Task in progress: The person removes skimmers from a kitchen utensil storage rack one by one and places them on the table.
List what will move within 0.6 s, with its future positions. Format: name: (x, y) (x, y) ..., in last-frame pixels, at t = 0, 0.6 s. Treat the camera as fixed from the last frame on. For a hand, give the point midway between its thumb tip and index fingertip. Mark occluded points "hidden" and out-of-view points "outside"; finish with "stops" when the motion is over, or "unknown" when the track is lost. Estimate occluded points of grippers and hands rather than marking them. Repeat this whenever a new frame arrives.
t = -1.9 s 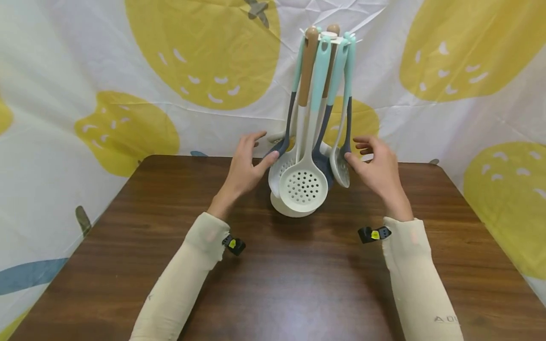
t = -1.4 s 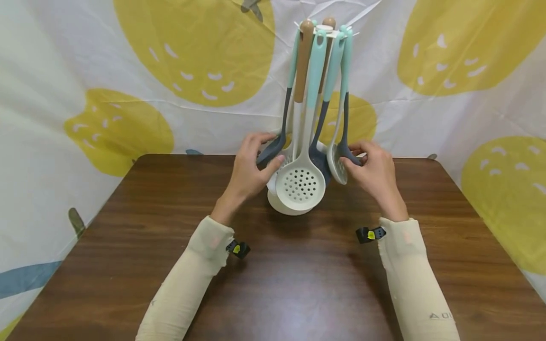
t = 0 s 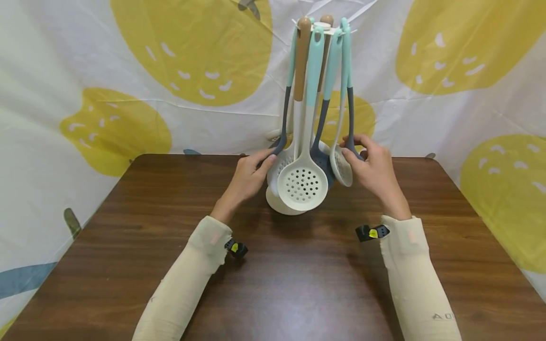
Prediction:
gray skimmer with mint handle: (352, 110) (381, 97)
right hand: (334, 148) (357, 135)

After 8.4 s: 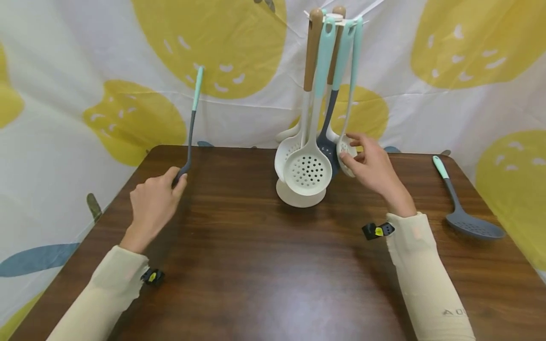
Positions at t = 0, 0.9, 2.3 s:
gray skimmer with mint handle: (190, 134) (156, 178) (162, 175)
left hand: (186, 175) (152, 198) (185, 193)

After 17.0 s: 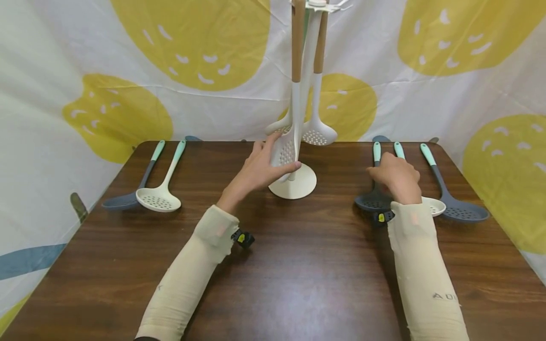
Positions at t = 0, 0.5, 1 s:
right hand: (362, 172) (353, 158) (349, 145)

